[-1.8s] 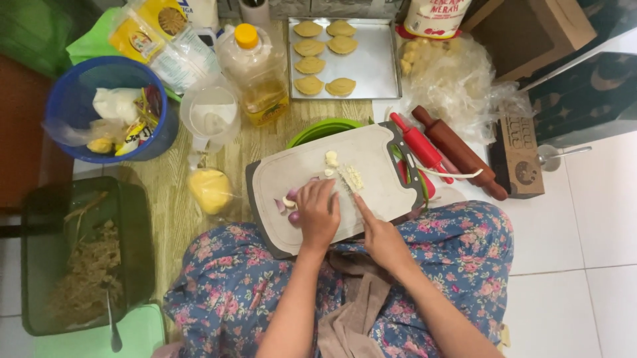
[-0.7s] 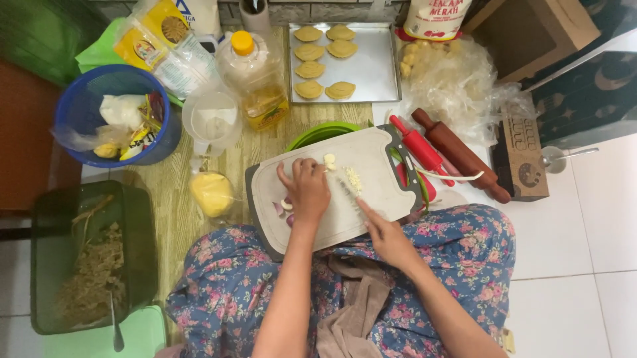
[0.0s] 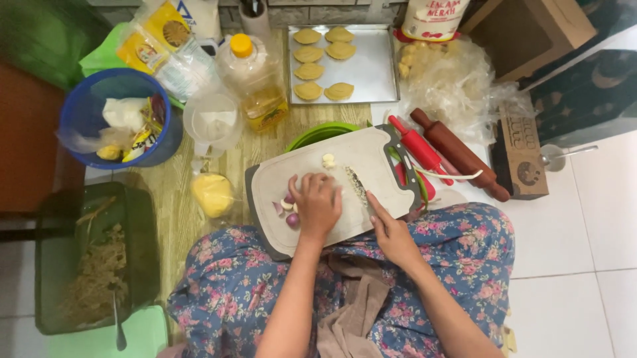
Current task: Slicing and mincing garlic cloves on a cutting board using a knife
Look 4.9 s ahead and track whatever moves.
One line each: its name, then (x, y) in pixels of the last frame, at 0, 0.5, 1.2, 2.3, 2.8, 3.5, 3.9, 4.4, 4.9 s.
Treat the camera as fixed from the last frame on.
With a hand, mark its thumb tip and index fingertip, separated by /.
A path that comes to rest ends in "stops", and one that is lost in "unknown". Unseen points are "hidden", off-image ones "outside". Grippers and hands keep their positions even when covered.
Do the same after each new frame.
kitchen knife: (359, 189) (359, 192) (353, 197) (345, 196) stops
left hand: (339, 189)/(334, 181) (330, 183)/(331, 176) (343, 199)/(344, 192) (341, 198)/(343, 193) stops
right hand: (375, 220)/(367, 192) (372, 224)/(364, 197) (367, 226)/(359, 200) (367, 231)/(355, 204) (367, 231)/(354, 204) (364, 229)/(352, 201) stops

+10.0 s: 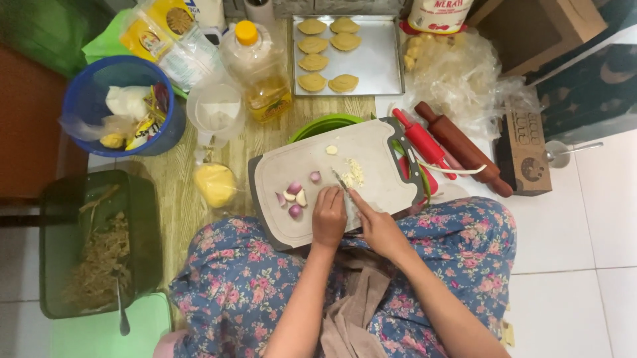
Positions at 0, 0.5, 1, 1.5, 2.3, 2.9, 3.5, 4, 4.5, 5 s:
kitchen knife: (342, 185) (341, 185) (344, 187) (343, 187) (339, 185) (341, 184) (338, 186) (376, 183) (361, 184) (350, 186)
peeled garlic clove: hidden hidden hidden hidden hidden hidden hidden (357, 175) (350, 184) (347, 187)
left hand: (339, 193)/(342, 189) (341, 193)/(342, 189) (339, 193)/(341, 189) (339, 193)/(341, 189) (339, 192)/(342, 190) (338, 192)/(341, 191) (339, 192)/(341, 189) (346, 190)/(357, 183) (350, 196)/(346, 175) (347, 193)/(347, 187)
right hand: (360, 214)/(350, 189) (362, 220)/(351, 196) (364, 219)/(353, 193) (361, 220)/(350, 193) (356, 216)/(346, 189) (358, 219)/(348, 192) (355, 217)/(346, 191) (388, 216)/(381, 186) (373, 220)/(366, 190) (367, 222)/(356, 194)

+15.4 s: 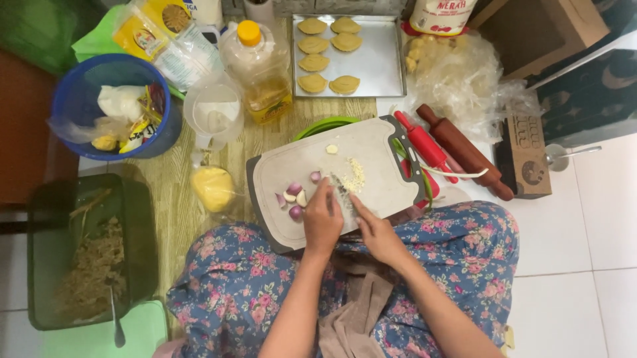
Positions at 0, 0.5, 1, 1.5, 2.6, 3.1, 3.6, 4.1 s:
kitchen knife: (342, 190) (349, 187) (350, 181) (345, 181) (346, 181) (346, 178) (349, 182) (353, 179)
left hand: (332, 198)/(328, 178) (315, 192)/(314, 175) (343, 199)/(344, 179) (319, 192)/(322, 179) (338, 196)/(341, 178) (333, 198)/(336, 177) (338, 202)/(334, 183) (339, 198)/(334, 180)
right hand: (357, 223)/(346, 194) (365, 216)/(352, 189) (363, 215)/(353, 188) (362, 217)/(353, 189) (365, 218)/(355, 189) (364, 215)/(354, 186) (370, 221)/(356, 191) (371, 219)/(359, 190)

